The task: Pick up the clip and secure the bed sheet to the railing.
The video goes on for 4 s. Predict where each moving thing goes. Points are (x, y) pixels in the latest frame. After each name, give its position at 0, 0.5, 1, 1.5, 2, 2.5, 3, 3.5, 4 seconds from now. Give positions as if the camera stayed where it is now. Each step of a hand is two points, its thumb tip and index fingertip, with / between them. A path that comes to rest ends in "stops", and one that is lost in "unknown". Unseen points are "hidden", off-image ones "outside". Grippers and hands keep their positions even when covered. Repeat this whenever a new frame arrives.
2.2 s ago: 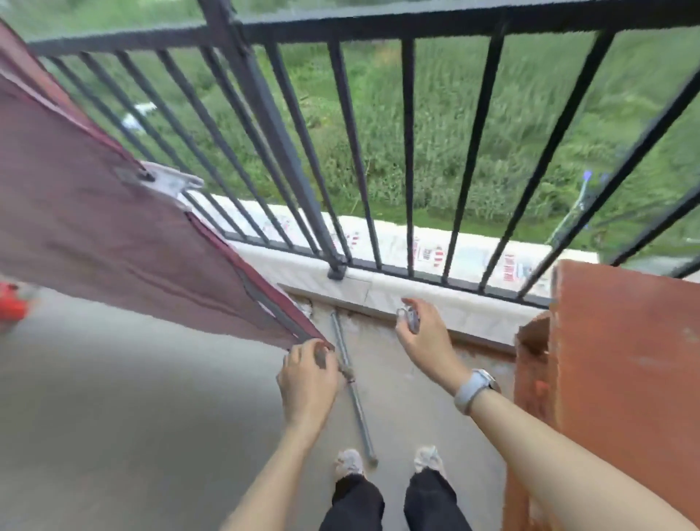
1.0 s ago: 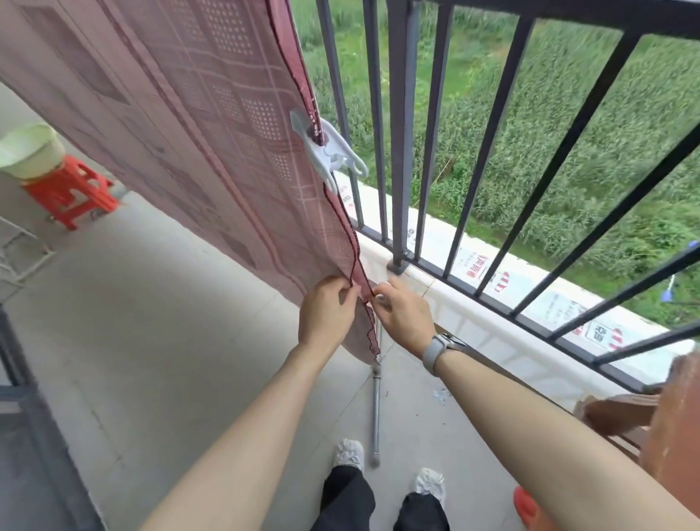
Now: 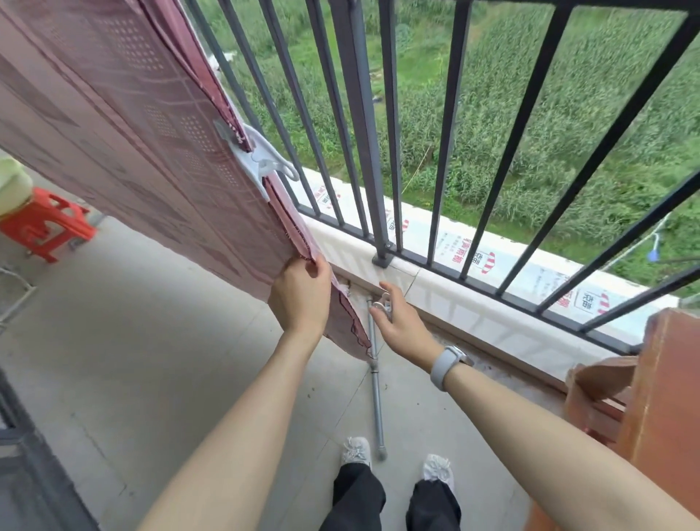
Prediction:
pink patterned bed sheet: (153, 153) (173, 167) (168, 161) (169, 171) (286, 78) stops
light grey plastic clip: (382, 305) (386, 308) (355, 304) (352, 295) (353, 295) (353, 295) (353, 295) hidden hidden
light grey plastic clip: hidden hidden hidden hidden outside outside (586, 476) (2, 357) outside
left hand: (313, 253)/(316, 275) (321, 271)/(318, 289) (330, 274)/(324, 296) (337, 296)/(340, 292) (516, 459)/(525, 430) outside (455, 434)/(470, 397) (20, 388)/(8, 359) outside
right hand: (370, 306)/(375, 282) (383, 312)/(388, 293) (356, 311)/(361, 301) (360, 309)/(375, 286) (573, 508)/(573, 479) outside (544, 453)/(562, 457) (78, 349)/(90, 325) outside

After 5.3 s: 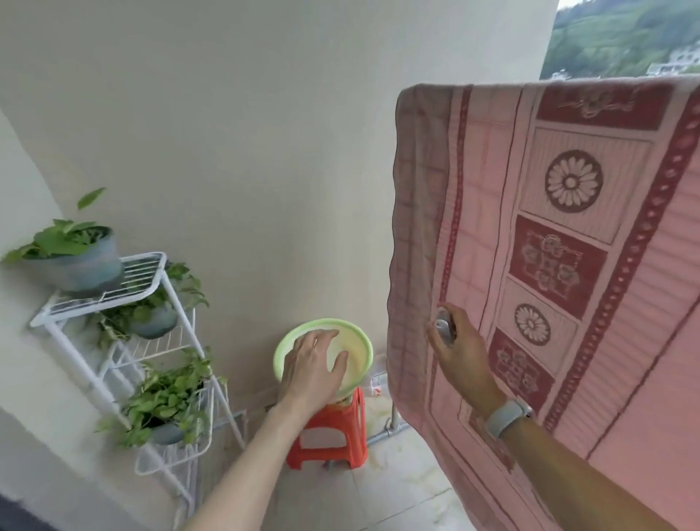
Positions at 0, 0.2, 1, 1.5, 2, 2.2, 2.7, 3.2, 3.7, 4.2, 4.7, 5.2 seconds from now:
pink patterned bed sheet: (569, 296) (569, 296) (438, 186) (420, 180) (419, 182) (423, 186) (435, 197) (429, 205) (429, 206) (431, 205) hidden hidden
light grey plastic clip: (444, 325) (418, 242) (400, 156) (387, 159) (382, 159) (389, 171) (390, 162) (375, 133) (386, 152) (385, 152) (387, 149) hidden
left hand: (341, 354)/(335, 334) (343, 262)/(339, 250) (400, 185)/(404, 182) (414, 147)/(419, 152) (408, 148)/(412, 152) (407, 149)/(410, 152) (408, 172)/(406, 172) (407, 171)/(408, 173) (404, 177)/(406, 181) (400, 175)/(401, 177) (452, 257)/(466, 234) unknown
right hand: (427, 325)/(432, 314) (410, 247)/(411, 240) (402, 160)/(414, 161) (395, 160)/(401, 161) (388, 159)/(396, 151) (397, 175)/(403, 152) (392, 168)/(400, 155) (374, 142)/(383, 129) (385, 149)/(399, 144) (380, 151)/(386, 137) (494, 267)/(504, 260) unknown

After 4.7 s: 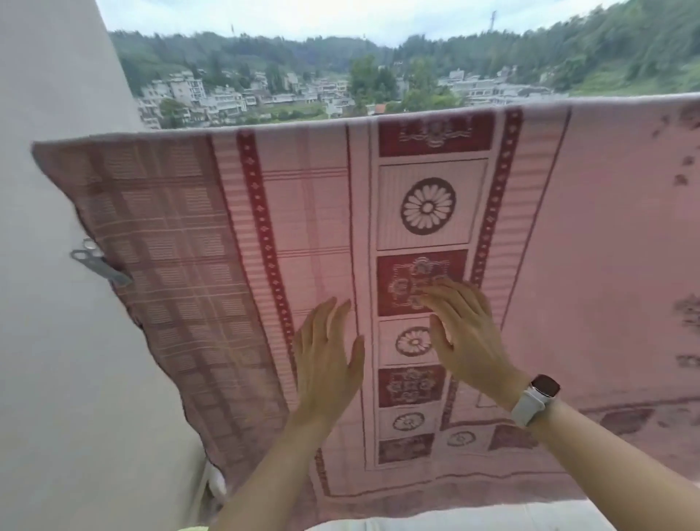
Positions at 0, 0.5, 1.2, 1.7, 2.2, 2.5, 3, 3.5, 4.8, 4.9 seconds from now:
left hand: (350, 335)/(339, 303) outside outside outside outside outside outside outside outside outside
right hand: (426, 312)/(413, 299) outside outside outside outside outside outside outside outside outside

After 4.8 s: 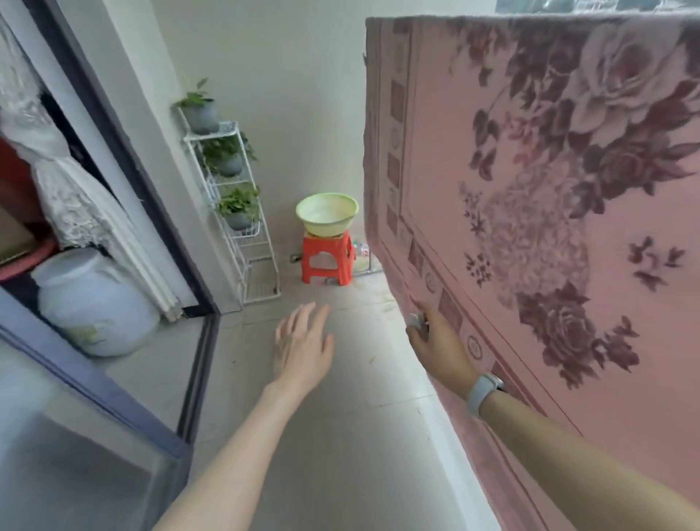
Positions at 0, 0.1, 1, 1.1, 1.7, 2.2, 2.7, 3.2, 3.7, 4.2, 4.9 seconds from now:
pink patterned bed sheet: (547, 230) (547, 230) (547, 230) (547, 230) (394, 108) (396, 114) (395, 114) (398, 118) (389, 115) (383, 126) (383, 129)
light grey plastic clip: (418, 322) (385, 283) (340, 159) (345, 151) hidden hidden (365, 143) (366, 145) (364, 131) stops
left hand: (327, 335)/(324, 306) (303, 297)/(299, 272) (301, 170)/(302, 164) (308, 158)/(309, 153) (338, 144)/(343, 143) (365, 138)/(371, 139) (371, 134)/(368, 136) (367, 144)/(373, 142) (372, 145)/(369, 142) stops
right hand: (412, 322)/(416, 304) (379, 277)/(384, 277) (335, 156)/(338, 153) (341, 149)/(344, 147) (357, 133)/(357, 140) (370, 142)/(364, 143) (364, 141)/(362, 145) (367, 142)/(368, 140) (360, 131)/(362, 130) (364, 127)/(370, 127) (365, 131)/(370, 129)

